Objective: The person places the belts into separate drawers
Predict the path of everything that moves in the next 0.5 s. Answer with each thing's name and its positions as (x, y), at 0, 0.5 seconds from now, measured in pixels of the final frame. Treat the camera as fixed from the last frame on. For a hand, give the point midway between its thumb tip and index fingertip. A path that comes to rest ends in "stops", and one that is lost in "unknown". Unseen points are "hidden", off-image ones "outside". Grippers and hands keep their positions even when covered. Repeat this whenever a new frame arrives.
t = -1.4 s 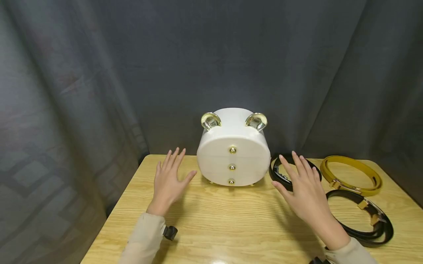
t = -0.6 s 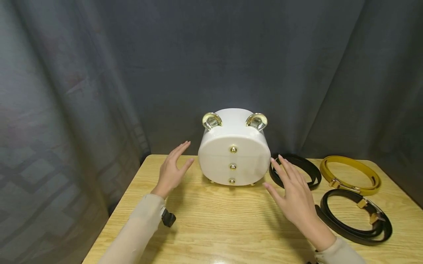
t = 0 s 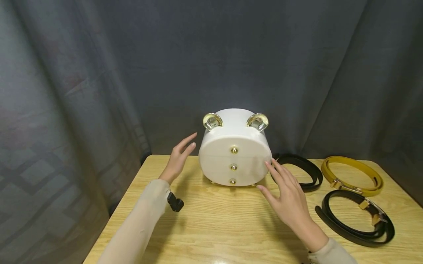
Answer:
left hand: (197, 139) (203, 131)

